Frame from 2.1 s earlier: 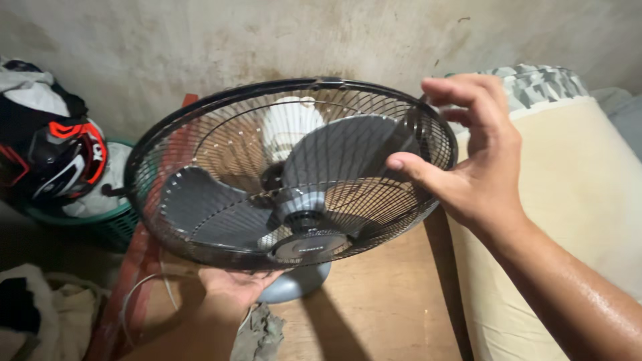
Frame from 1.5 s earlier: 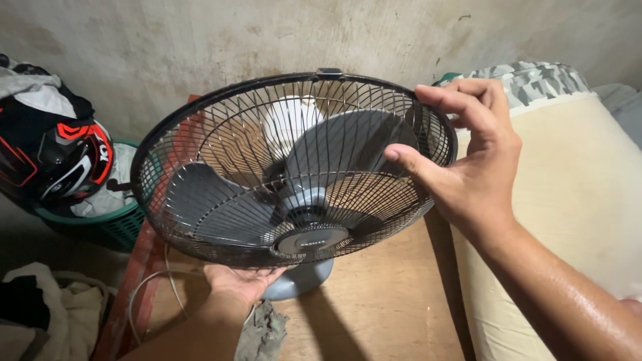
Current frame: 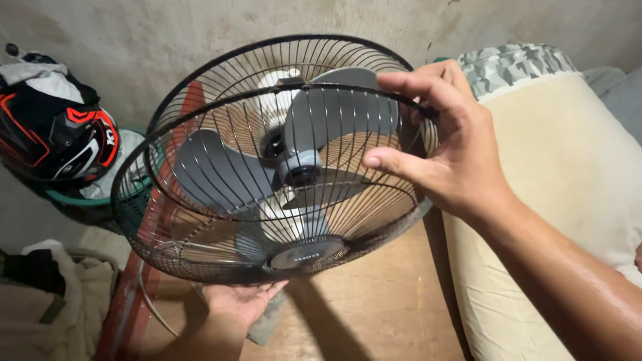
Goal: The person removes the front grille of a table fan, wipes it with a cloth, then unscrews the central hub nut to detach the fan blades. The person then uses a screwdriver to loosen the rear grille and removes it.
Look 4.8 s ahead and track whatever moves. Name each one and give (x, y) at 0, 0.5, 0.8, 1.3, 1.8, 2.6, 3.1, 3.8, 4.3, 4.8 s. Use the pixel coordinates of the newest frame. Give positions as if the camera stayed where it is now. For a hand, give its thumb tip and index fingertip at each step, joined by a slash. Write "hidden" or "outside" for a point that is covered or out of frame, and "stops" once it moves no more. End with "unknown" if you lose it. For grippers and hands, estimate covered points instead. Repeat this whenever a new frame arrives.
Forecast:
black wire front grille: (286, 206) (317, 278) (334, 319) (328, 339) (344, 349) (235, 350) (213, 316) (189, 294) (206, 278) (302, 329)
gray cloth: (267, 319) (267, 319) (267, 319) (267, 319) (267, 319) (267, 319) (267, 319) (302, 292) (335, 297) (495, 250)
round gray grille cap: (307, 255) (317, 308) (335, 319) (327, 336) outside outside (243, 355) (223, 326) (238, 312) (300, 331)
left hand: (209, 264)/(255, 254) (210, 290)/(248, 283) (196, 307)/(236, 312) outside/(217, 320) (214, 314)/(226, 327) outside (95, 306)/(100, 328) (39, 272)/(59, 303) (60, 254)/(76, 280) outside/(275, 347)
right hand: (363, 160)/(381, 82) (427, 296)/(434, 245) outside/(459, 343) outside/(442, 331) outside (331, 254)/(324, 248) (334, 311)/(329, 297) (317, 289)/(337, 267) (357, 294)/(370, 284) (469, 237)/(481, 227)

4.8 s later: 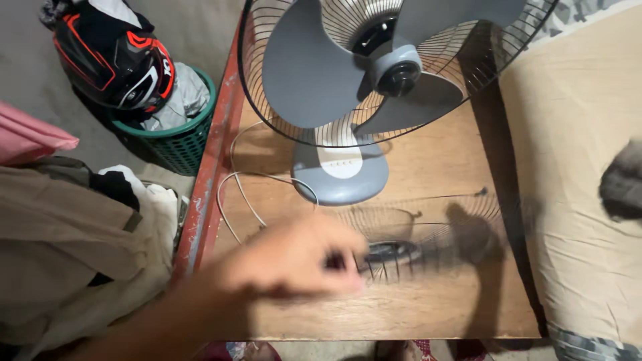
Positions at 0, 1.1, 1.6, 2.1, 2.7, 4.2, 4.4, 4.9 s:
black wire front grille: (391, 249) (375, 294) (376, 297) (374, 287) (375, 288) (374, 284) (376, 283) (378, 277)
gray cloth: (622, 186) (399, 295) (408, 275) (408, 259) (380, 265) (412, 297) (469, 234) (499, 261)
round gray grille cap: (389, 251) (374, 294) (374, 290) (373, 278) stops
left hand: (361, 288)/(359, 265) outside outside outside outside outside outside (335, 357)/(370, 360)
right hand: (564, 180)/(579, 171) (392, 296)/(396, 292) (405, 260)/(410, 247) (400, 246)/(408, 241) (371, 266)/(375, 249) (393, 275)/(398, 274) (497, 208)/(499, 211) (519, 262)/(517, 259)

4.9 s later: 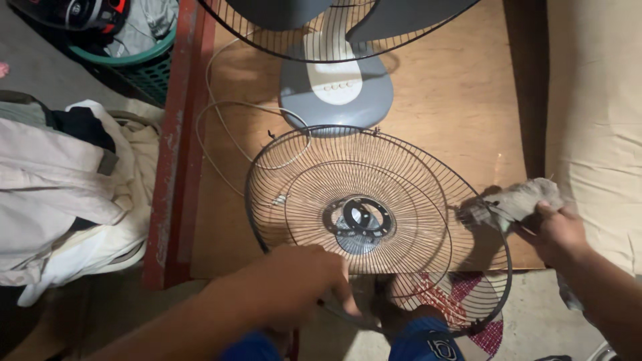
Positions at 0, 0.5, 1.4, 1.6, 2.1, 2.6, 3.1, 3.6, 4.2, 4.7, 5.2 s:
black wire front grille: (371, 223) (417, 187) (445, 83) (520, 165) (529, 142) (465, 123) (458, 124) (455, 146) stops
gray cloth: (517, 204) (480, 193) (507, 194) stops
round gray grille cap: (358, 231) (358, 231) outside (640, 157) (564, 103) (486, 116) (472, 125) (469, 134) (498, 123) stops
gray three-blade fan propeller: (376, 14) (376, 14) (376, 14) (376, 14) (376, 14) (376, 14) (376, 14) (376, 14) (376, 14) (376, 14) outside
left hand: (311, 310)/(351, 315) (335, 226)/(387, 227) (400, 90)/(433, 44) (468, 222)/(512, 201) (508, 234)/(565, 220) (450, 205)/(477, 200) (442, 205)/(449, 205) (430, 220)/(436, 205) outside unknown
right hand: (541, 205)/(539, 202) (463, 209)/(464, 192) (575, 242)/(600, 217) (606, 201)/outside (538, 139)/(557, 61) (471, 141)/(489, 89) (457, 150)/(478, 103) (459, 160)/(470, 115) (594, 118)/(561, 118) outside/(422, 2) outside

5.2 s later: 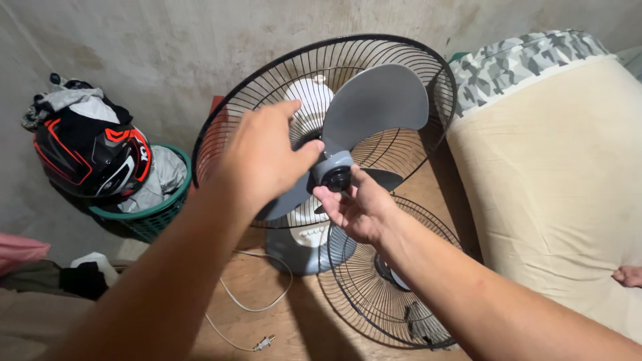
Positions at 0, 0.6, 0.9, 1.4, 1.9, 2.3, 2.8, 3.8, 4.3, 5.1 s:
black hub nut: (338, 178) (343, 176) (344, 172) (348, 171) (352, 174) (348, 171) (348, 170) (339, 177) stops
gray three-blade fan propeller: (334, 165) (341, 166) (341, 166) (343, 165) (347, 166) (344, 164) (342, 163) (336, 167) stops
left hand: (318, 144)/(296, 103) (336, 143)/(315, 151) (336, 145)/(314, 157) (336, 141)/(315, 151) (341, 146)/(320, 158) (338, 138)/(315, 147) (336, 138)/(322, 142) (323, 147)/(308, 147) (324, 147)/(306, 150) (325, 144)/(313, 141)
right hand: (356, 166)/(327, 182) (353, 169)/(347, 178) (339, 173)/(350, 180) (345, 171)/(351, 183) (349, 176)/(350, 183) (369, 170)/(358, 177) (343, 190)/(358, 170) (327, 200)/(329, 199) (340, 207)/(353, 180) (337, 208)/(350, 198)

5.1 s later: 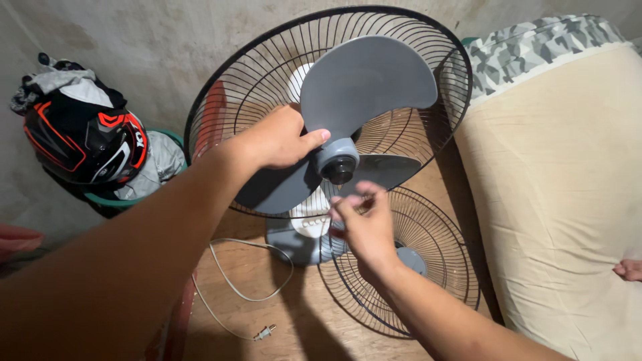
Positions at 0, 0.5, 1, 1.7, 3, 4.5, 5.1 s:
right hand: (338, 201)/(352, 191) (334, 198)/(359, 183) (351, 169)/(342, 187) (340, 159)/(322, 187) (361, 160)/(331, 187) (362, 168)/(339, 177) (361, 166)/(331, 180)

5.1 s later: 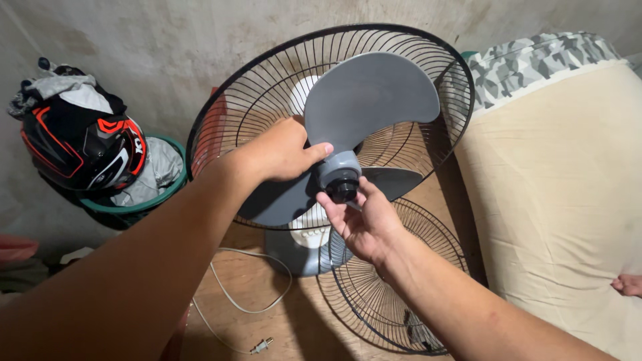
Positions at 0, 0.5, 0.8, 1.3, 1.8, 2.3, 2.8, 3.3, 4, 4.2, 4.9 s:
black hub nut: (342, 189) (346, 197) (349, 224) (361, 254) (360, 262) (356, 268) (344, 258) (380, 258) (403, 285) (395, 292) hidden
left hand: (329, 149)/(319, 144) (330, 148)/(319, 144) (330, 148)/(313, 144) (328, 147)/(319, 140) (329, 145)/(314, 141) (327, 146)/(313, 142) (328, 146)/(314, 141) (328, 145)/(324, 142) (324, 145)/(318, 143) (322, 144)/(317, 143) (293, 124)/(289, 113)
right hand: (362, 176)/(331, 189) (354, 181)/(334, 189) (355, 209)/(346, 210) (379, 225)/(341, 231) (375, 231)/(337, 240) (369, 233)/(333, 246) (361, 236)/(326, 238) (376, 263)/(381, 253) (391, 292)/(402, 285) (388, 275)/(396, 270) (316, 172)/(362, 165)

